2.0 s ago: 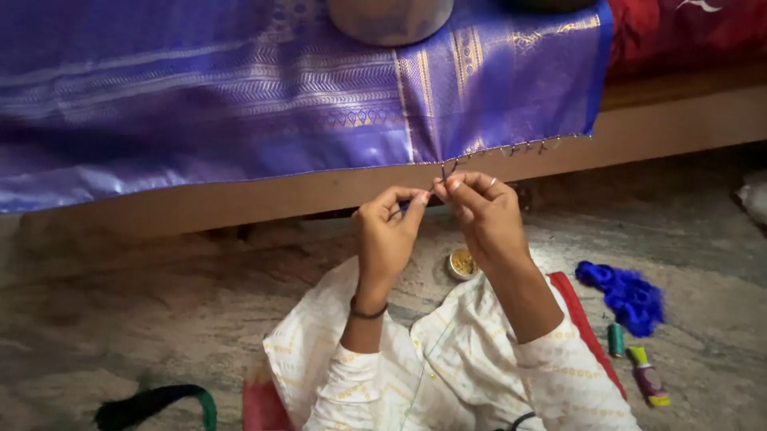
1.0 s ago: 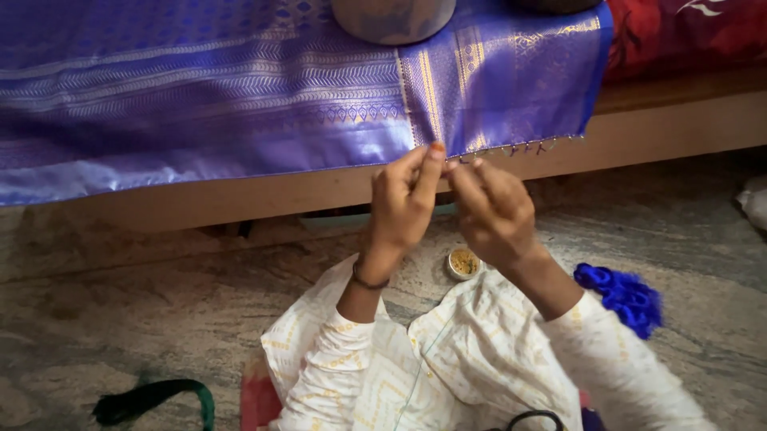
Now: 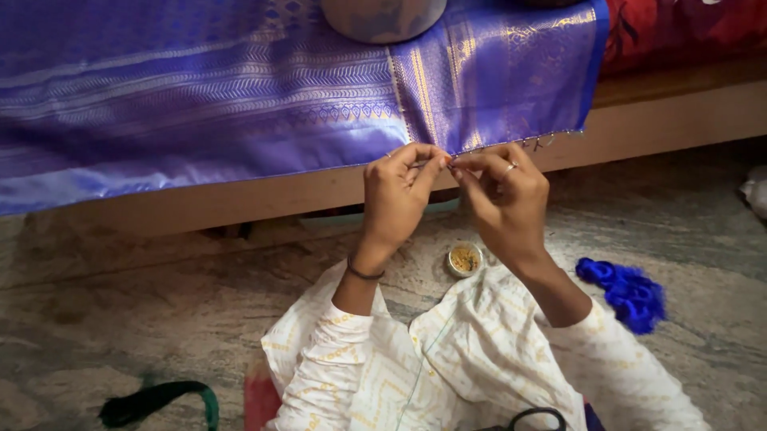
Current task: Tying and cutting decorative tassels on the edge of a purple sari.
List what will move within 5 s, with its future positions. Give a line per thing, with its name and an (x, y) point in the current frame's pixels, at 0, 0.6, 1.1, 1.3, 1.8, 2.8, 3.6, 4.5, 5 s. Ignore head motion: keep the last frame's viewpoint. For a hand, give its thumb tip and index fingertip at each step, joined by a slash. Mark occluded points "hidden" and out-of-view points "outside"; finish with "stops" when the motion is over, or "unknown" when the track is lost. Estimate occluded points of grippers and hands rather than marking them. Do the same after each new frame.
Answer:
large black-handled scissors: (523, 423) (523, 423) (523, 423) (523, 423) (523, 423) outside (550, 227) (542, 214) (535, 370)
needle with blue thread: (452, 164) (446, 166) (427, 183) (416, 183) (423, 193) (430, 180) (422, 176) (423, 180) (407, 209)
left hand: (439, 154)/(442, 153) (436, 158)/(440, 152) (412, 192)/(412, 188) (405, 185)/(402, 186) (416, 194)/(420, 195) (424, 177)/(422, 177) (421, 182)/(421, 184) (422, 185)/(423, 186) (413, 185)/(404, 162)
right hand: (458, 169)/(456, 159) (450, 167)/(452, 167) (449, 178)/(447, 174) (452, 171)/(448, 179) (446, 167)/(440, 171) outside (556, 279)/(583, 261) (558, 260)/(580, 250) (550, 411)/(555, 392)

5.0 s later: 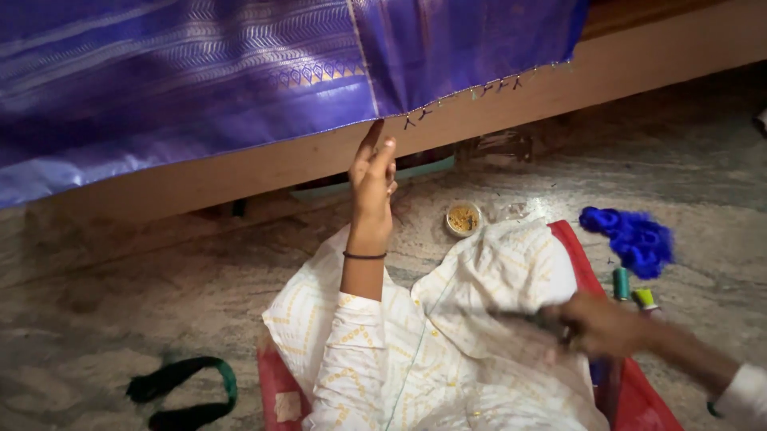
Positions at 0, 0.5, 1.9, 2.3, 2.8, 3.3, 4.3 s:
large black-handled scissors: (533, 318) (491, 378) stops
needle with blue thread: (391, 168) (419, 187) (521, 229) (522, 232) (526, 235) (431, 207) (434, 193)
left hand: (393, 141)/(383, 118) (387, 159)/(427, 156) (457, 199)/(459, 198) (435, 181)/(446, 179) (420, 194)/(437, 191) (410, 203)/(424, 192) (398, 187)/(422, 180)
right hand: (548, 356)/(553, 337) (461, 273)/(461, 221) (518, 271)/(509, 263) (527, 279)/(521, 276) (523, 266)/(521, 257) (446, 216)/(447, 213) (443, 194)/(446, 192)

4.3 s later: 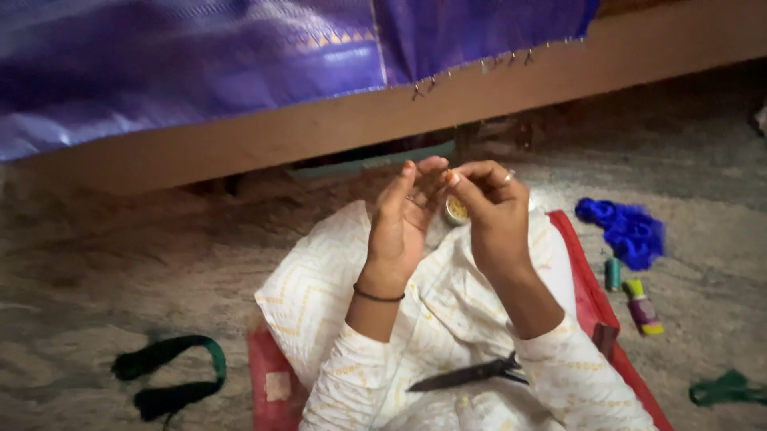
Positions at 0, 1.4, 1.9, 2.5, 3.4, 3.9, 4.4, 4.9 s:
needle with blue thread: (445, 177) (382, 117) (384, 106) (376, 104) (410, 186) (385, 151) (376, 158) (378, 152)
left hand: (407, 169)/(432, 163) (370, 109)/(381, 107) (374, 102)/(380, 105) (371, 99)/(382, 92) (377, 113)/(389, 107) (380, 172)/(378, 175) (370, 181)/(364, 180) (371, 178)/(369, 179)
right hand: (454, 178)/(457, 177) (392, 121)/(393, 111) (393, 111)/(398, 105) (384, 105)/(398, 88) (423, 202)/(419, 202) (412, 121)/(402, 122) (394, 153)/(380, 151) (393, 146)/(380, 144)

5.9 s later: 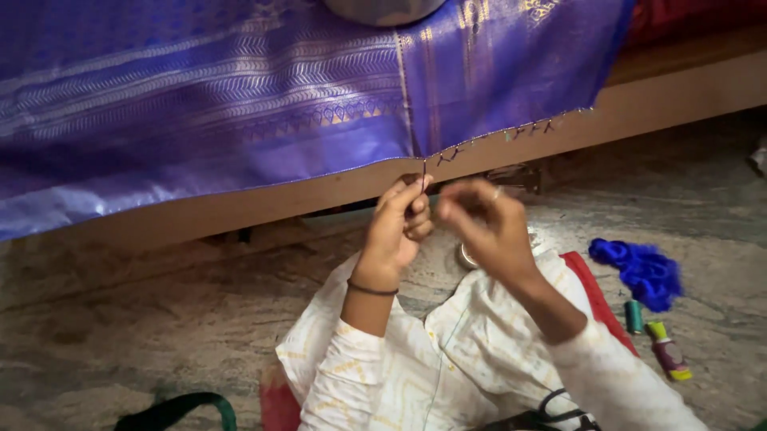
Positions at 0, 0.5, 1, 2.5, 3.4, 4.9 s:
needle with blue thread: (424, 180) (425, 168) (433, 161) (410, 168) (423, 163) (414, 172)
left hand: (419, 181)/(423, 181) (414, 179)/(417, 181) (428, 145)/(433, 158) (397, 179)/(399, 176) (414, 146)/(427, 167) (405, 172)/(402, 174)
right hand: (437, 214)/(438, 203) (437, 174)/(442, 166) (434, 180)/(435, 167) (436, 168)/(432, 162) (431, 189)/(420, 174) (441, 166)/(434, 168)

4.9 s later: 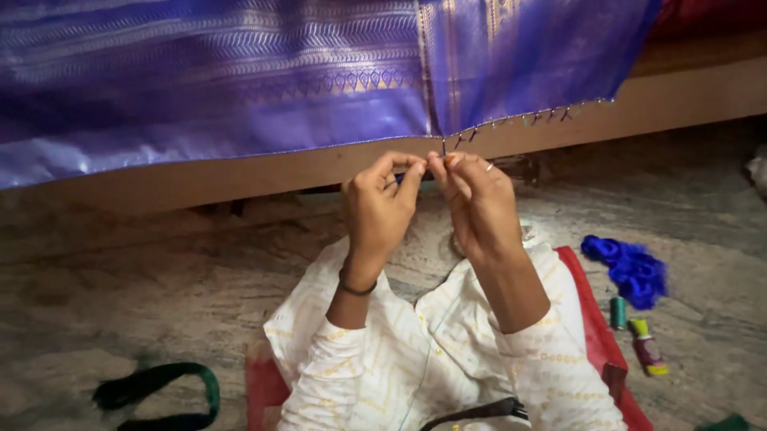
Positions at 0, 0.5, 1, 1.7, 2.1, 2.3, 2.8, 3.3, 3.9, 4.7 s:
needle with blue thread: (428, 164) (429, 159) (438, 152) (462, 151) (464, 146) (448, 144) (444, 149) (420, 167) (442, 170) (435, 148)
left hand: (419, 163)/(415, 165) (420, 166)/(417, 155) (429, 152)/(429, 155) (455, 156)/(454, 144) (452, 144)/(451, 136) (440, 140)/(441, 138) (437, 150)/(435, 141) (406, 170)/(404, 174) (437, 179)/(436, 188) (425, 140)/(426, 142)
right hand: (457, 159)/(449, 161) (459, 152)/(448, 156) (455, 146)/(449, 148) (464, 148)/(466, 146) (480, 143)/(481, 138) (455, 154)/(460, 139) (454, 158)/(452, 146) (459, 162)/(455, 166) (463, 149)/(461, 153) (533, 428)/(538, 429)

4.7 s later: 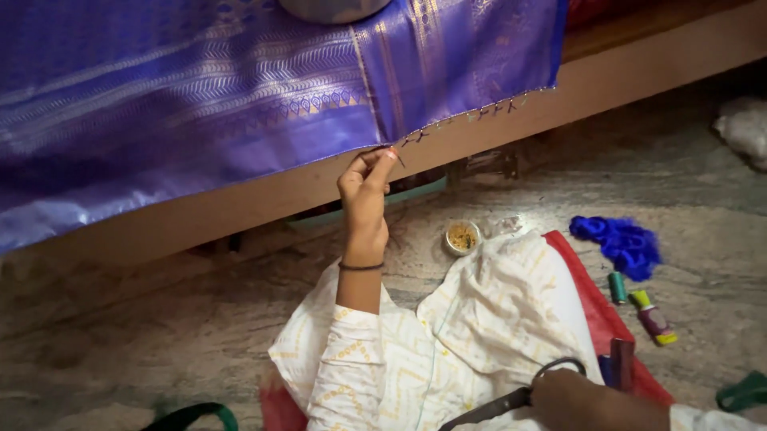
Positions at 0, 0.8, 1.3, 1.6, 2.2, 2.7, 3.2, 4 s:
large black-handled scissors: (515, 400) (518, 397) (543, 246) (506, 217) (505, 203) (501, 193) (510, 201) (487, 420)
needle with blue thread: (399, 158) (390, 151) (384, 156) (379, 162) (382, 162) (385, 165) (385, 174) hidden
left hand: (389, 152)/(391, 154) (389, 155)/(391, 159) (381, 162)/(383, 164) (376, 164)/(380, 165) (379, 167)/(382, 169) (382, 170)/(386, 171) (378, 171)/(383, 171) (404, 143)/(406, 147)
right hand: (551, 411)/(556, 411) (557, 396)/(546, 383) (544, 272)/(554, 241) (510, 260)/(534, 235) (516, 246)/(548, 225) (516, 239)/(546, 217) (525, 241)/(547, 221) outside/(520, 417)

